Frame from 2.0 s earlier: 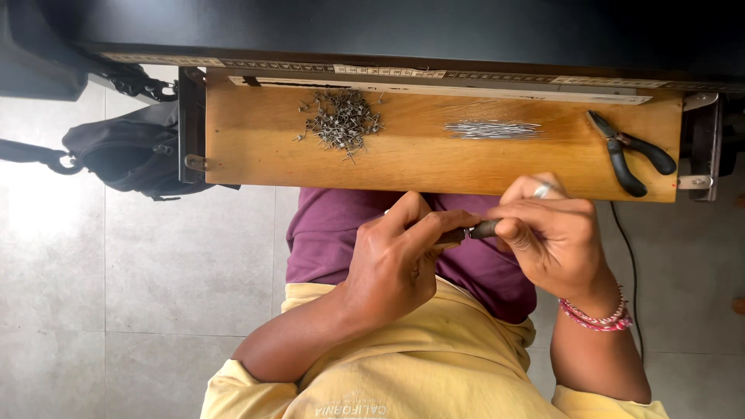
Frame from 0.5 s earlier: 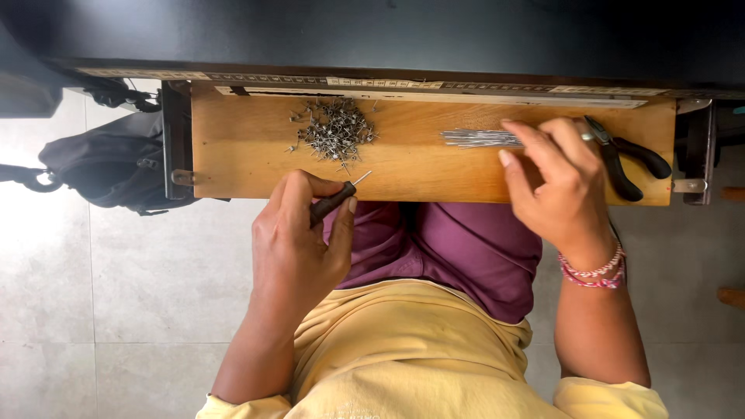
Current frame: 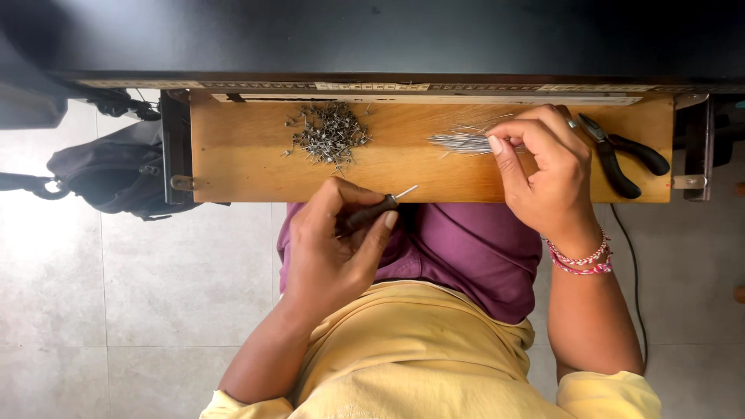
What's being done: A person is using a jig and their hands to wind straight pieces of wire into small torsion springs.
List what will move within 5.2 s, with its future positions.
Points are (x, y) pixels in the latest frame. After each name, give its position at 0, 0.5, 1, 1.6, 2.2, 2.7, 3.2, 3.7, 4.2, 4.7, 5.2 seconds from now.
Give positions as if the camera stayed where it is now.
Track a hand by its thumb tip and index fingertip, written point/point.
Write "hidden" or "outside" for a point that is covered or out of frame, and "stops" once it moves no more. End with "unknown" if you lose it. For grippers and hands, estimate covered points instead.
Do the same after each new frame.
dark-handled jig with metal pin: (372, 213) (421, 223) (433, 235) (422, 240) (438, 238) (442, 247) (447, 253) (446, 248) (299, 194) (350, 212) (407, 228)
short dark cylindrical winding tool: hidden hidden hidden (505, 233) (472, 229) (480, 239) (485, 247) (487, 243) (523, 165) hidden hidden
thin piece of wire: hidden (466, 219) (472, 236) (460, 269) (462, 266) (467, 269) (466, 250) (465, 245) hidden hidden hidden
left hand: (393, 215)/(376, 207) (424, 227)/(427, 205) (428, 232)/(445, 225) (444, 252)/(449, 247) (425, 239)/(456, 217) (413, 249)/(459, 226) (413, 254)/(457, 229) (415, 255)/(466, 229) (308, 206)/(323, 187) (379, 213)/(351, 205) (419, 237)/(418, 210)
right hand: (500, 132)/(495, 134) (499, 215)/(493, 220) (510, 236)/(499, 237) (508, 237)/(509, 226) (479, 228)/(488, 219) (469, 248)/(476, 234) (499, 243)/(507, 260) (473, 260)/(486, 226) (508, 171)/(497, 165) (489, 134)/(487, 137) (486, 202)/(483, 204)

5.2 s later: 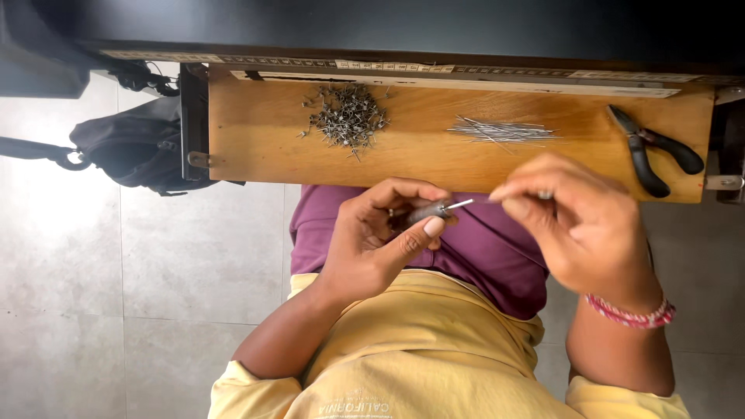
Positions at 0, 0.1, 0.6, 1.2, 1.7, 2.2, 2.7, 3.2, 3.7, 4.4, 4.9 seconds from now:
dark-handled jig with metal pin: (423, 214) (428, 224) (428, 231) (435, 229) (449, 233) (449, 237) (451, 240) (383, 199) (333, 186) (409, 207) (429, 225)
short dark cylindrical winding tool: hidden hidden hidden (478, 225) (485, 226) (493, 230) (493, 233) hidden hidden hidden hidden
thin piece of wire: (481, 201) (477, 220) (475, 229) (457, 236) (469, 257) (475, 250) (469, 237) hidden hidden hidden hidden
left hand: (435, 223)/(435, 196) (438, 231)/(444, 207) (443, 243)/(451, 216) (446, 239)/(453, 223) (436, 227)/(467, 213) (428, 236)/(471, 220) (430, 233)/(472, 219) (386, 206)/(391, 210) (352, 181)/(332, 181) (432, 217)/(422, 191) (429, 228)/(446, 216)
right hand: (507, 190)/(504, 193) (507, 219)/(492, 218) (504, 230)/(493, 229) (491, 233)/(498, 226) (501, 228)/(498, 233) (479, 239)/(491, 225) (502, 239)/(491, 227) (523, 187)/(501, 167) (516, 117)/(516, 126) (513, 148)/(510, 149) (508, 230)/(492, 231)

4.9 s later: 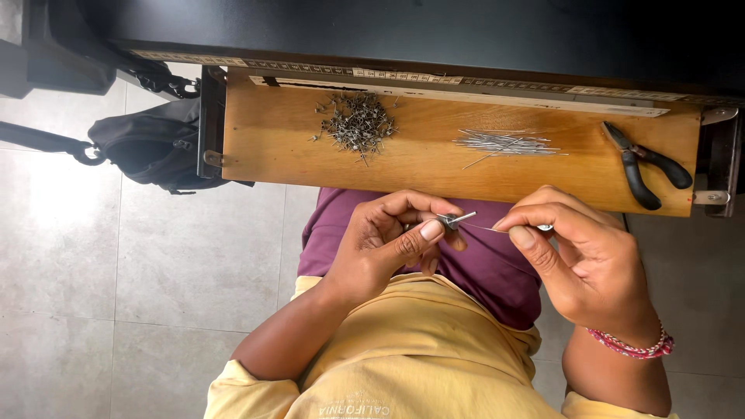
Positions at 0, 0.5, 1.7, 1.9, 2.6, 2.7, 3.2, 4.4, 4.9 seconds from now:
dark-handled jig with metal pin: (439, 223) (429, 232) (449, 225) (450, 218) (448, 212) (444, 212) (435, 223) (463, 246) (447, 235)
short dark cylindrical winding tool: hidden hidden (481, 206) (478, 199) (475, 190) (479, 192) (482, 210) (500, 242) (487, 224)
black-handled pliers: (637, 158) (637, 158) (647, 165) (552, 229) (492, 240) (494, 240) (634, 159) (637, 164) (633, 171)
thin piece of wire: (482, 228) (474, 253) (476, 251) (472, 242) (460, 210) (460, 210) (466, 252) (480, 245) (466, 232)
left hand: (439, 226)/(455, 216) (451, 245)/(457, 227) (420, 223)/(458, 200) (409, 226)/(458, 198) (416, 215)/(452, 185) (418, 216)/(454, 187) (434, 214)/(454, 197) (420, 251)/(472, 226) (424, 237)/(462, 217)
right hand: (515, 229)/(499, 230) (510, 242)/(497, 226) (619, 169)/(656, 156) (585, 238)/(559, 202) (484, 232)/(485, 218) (483, 240)/(482, 225) (619, 151)/(635, 137) (516, 229)/(529, 263) (600, 172)/(644, 156)

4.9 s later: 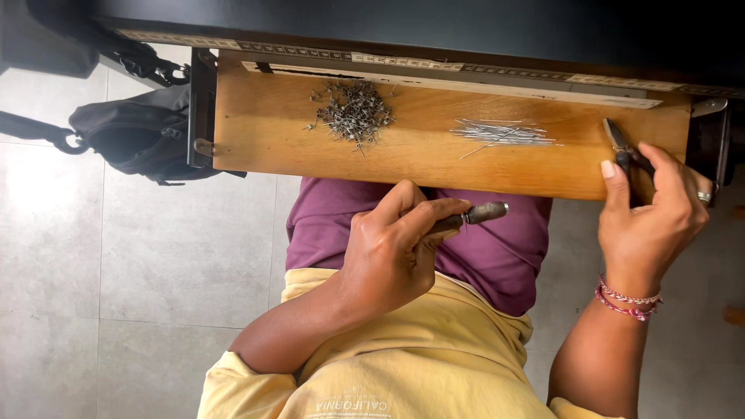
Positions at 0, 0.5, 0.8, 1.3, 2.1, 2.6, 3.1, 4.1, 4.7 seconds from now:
dark-handled jig with metal pin: (446, 223) (443, 213) (454, 219) (458, 227) (412, 121) (412, 88) (397, 175) (439, 202) (432, 217)
short dark cylindrical winding tool: (487, 212) (482, 198) (498, 209) (501, 222) (539, 219) (545, 222) hidden hidden hidden
black-handled pliers: (629, 159) (658, 154) (646, 155) stops
thin piece of wire: hidden hidden hidden hidden hidden hidden hidden (487, 199) (485, 222)
left hand: (423, 226)/(462, 205) (424, 224)/(457, 194) (427, 226)/(470, 198) (437, 224)/(480, 205) (410, 134)/(417, 127) (408, 101)/(412, 92) (414, 174)/(410, 150) (444, 209)/(448, 188) (453, 229)/(459, 205)
right hand: (595, 162)/(639, 145) (646, 155)/(661, 135) (575, 173)/(590, 143) (487, 247)/(499, 198) (524, 225)/(516, 221) (520, 226)/(513, 217) (515, 121)/(509, 120) (522, 197)/(511, 198) (526, 216)/(511, 216)

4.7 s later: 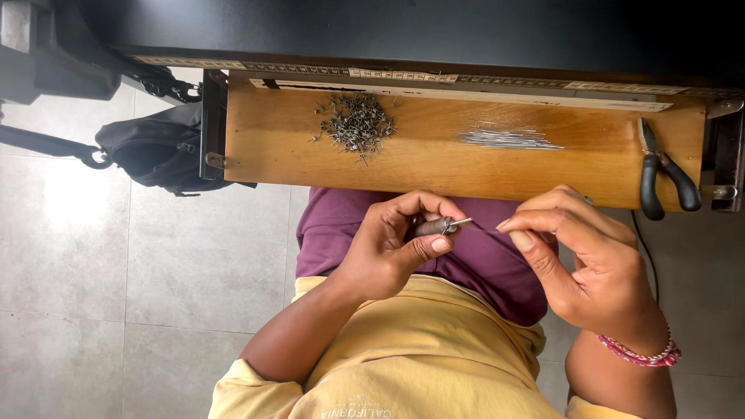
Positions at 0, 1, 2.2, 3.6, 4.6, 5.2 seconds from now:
dark-handled jig with metal pin: (432, 228) (447, 226) (462, 238) (407, 203) (432, 230) (433, 222)
short dark cylindrical winding tool: hidden (488, 219) (500, 231) hidden hidden (494, 207)
thin piece of wire: (484, 233) (471, 252) (478, 234) hidden hidden hidden
thin piece of wire: hidden hidden hidden hidden (474, 228) (468, 244)
left hand: (453, 240)/(460, 216) (442, 223)/(470, 206) (423, 241)/(474, 215) (431, 207)/(419, 195) (451, 241)/(463, 217) (454, 232)/(457, 224)
right hand: (524, 227)/(510, 227) (488, 226)/(493, 207) (514, 216)/(531, 247) (519, 130)/(517, 137) (497, 229)/(495, 229) (506, 216)/(522, 214)

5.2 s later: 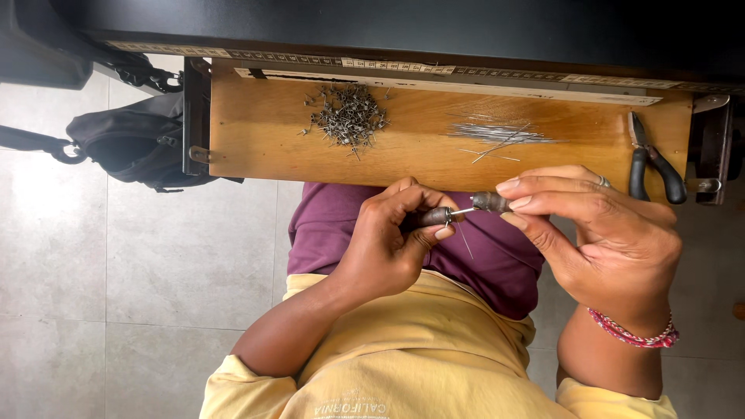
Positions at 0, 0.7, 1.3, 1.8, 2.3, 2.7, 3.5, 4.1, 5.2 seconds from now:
dark-handled jig with metal pin: (428, 218) (421, 214) (435, 216) (448, 227) (448, 223) (447, 226) (338, 180) (425, 214) (428, 224)
short dark cylindrical winding tool: (492, 203) (484, 201) (472, 208) (486, 221) (488, 216) (488, 220) hidden hidden (492, 222)
thin piece of wire: (464, 240) (455, 233) (460, 249) (468, 223) (465, 221) (465, 223) hidden hidden hidden
left hand: (450, 228)/(453, 219) (436, 222)/(441, 214) (422, 215)/(454, 194) (427, 225)/(450, 205) (418, 225)/(470, 202) (419, 226)/(465, 207) (351, 172)/(333, 173) (439, 219)/(430, 202) (451, 233)/(455, 223)
right hand: (505, 211)/(521, 209) (504, 197)/(515, 201) (462, 229)/(474, 202) (500, 208)/(511, 236) (474, 234)/(483, 206) (475, 228)/(485, 212) (499, 132)/(499, 137) (496, 169)/(497, 177) (494, 238)/(511, 220)

